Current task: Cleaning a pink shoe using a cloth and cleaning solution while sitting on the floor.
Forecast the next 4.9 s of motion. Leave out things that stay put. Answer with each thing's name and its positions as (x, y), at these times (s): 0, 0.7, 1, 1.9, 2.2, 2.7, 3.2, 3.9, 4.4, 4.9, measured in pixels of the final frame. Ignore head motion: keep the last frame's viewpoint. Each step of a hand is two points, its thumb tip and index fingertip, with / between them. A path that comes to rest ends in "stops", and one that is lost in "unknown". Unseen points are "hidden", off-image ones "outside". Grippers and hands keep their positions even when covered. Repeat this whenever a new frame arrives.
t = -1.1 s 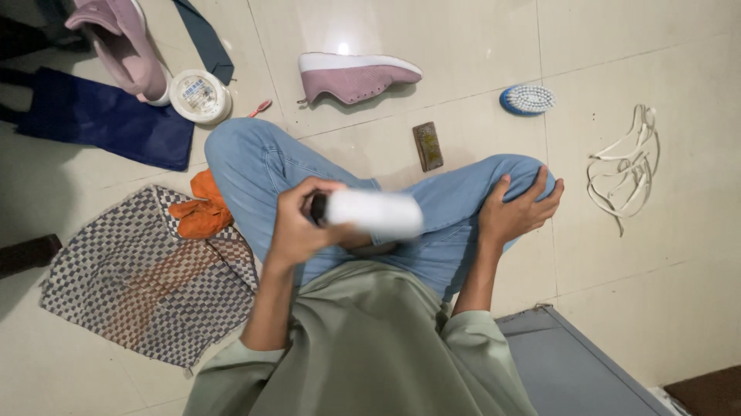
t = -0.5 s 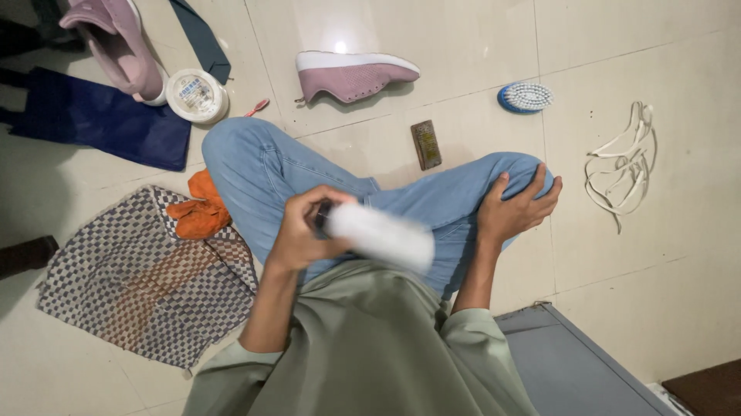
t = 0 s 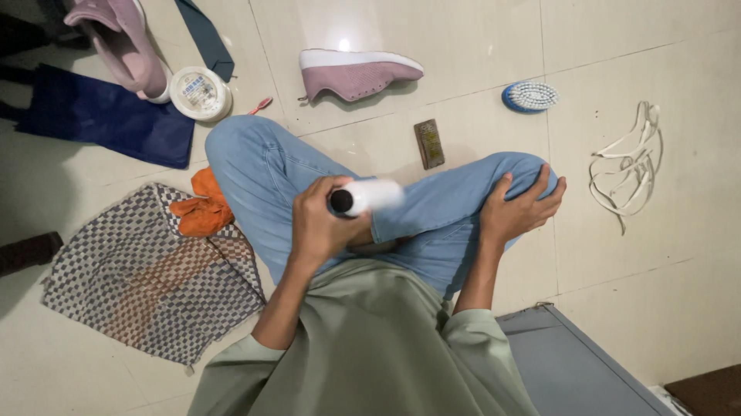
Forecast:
white bottle with black cap: (368, 196) (373, 190) (363, 191) (334, 183) (352, 196) (358, 223) (376, 185) (385, 197) (363, 233) (396, 187)
left hand: (371, 212)/(348, 182) (365, 206)/(344, 171) (357, 205)/(335, 173) (342, 202)/(313, 168) (347, 214)/(323, 177) (322, 211)/(339, 181) (380, 200)/(355, 168) (380, 213)/(354, 184) (325, 213)/(353, 200) (372, 207)/(358, 186)
right hand: (504, 178)/(546, 167) (504, 179)/(545, 169) (503, 177)/(546, 168) (504, 178)/(545, 169) (505, 178)/(546, 169) (503, 178)/(545, 169) (504, 179)/(545, 169) (504, 179)/(546, 170) (504, 179)/(546, 169) (443, 196)/(473, 174)

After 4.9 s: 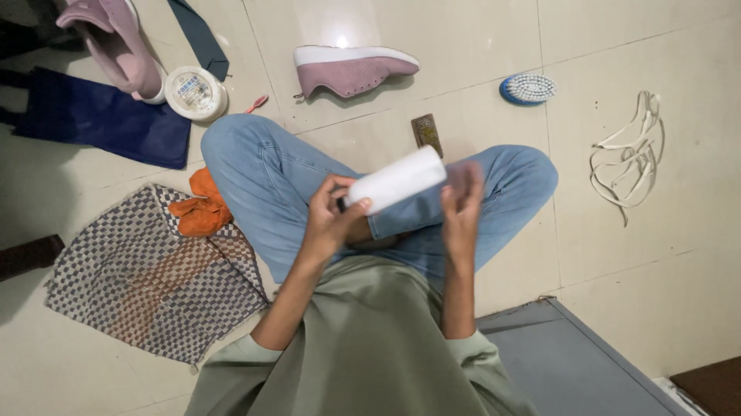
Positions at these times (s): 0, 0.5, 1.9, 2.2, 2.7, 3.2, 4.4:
white bottle with black cap: (394, 180) (431, 186) (418, 185) (423, 187) (412, 181) (406, 183) (398, 179)
left hand: (369, 201)/(356, 180) (358, 185)/(351, 167) (315, 163)/(329, 166) stops
right hand: (441, 188)/(472, 166) (443, 183)/(427, 166) (438, 172)/(415, 164) (445, 174)/(416, 169) (427, 182)/(423, 166) (424, 176)/(414, 167) (423, 178)/(409, 173)

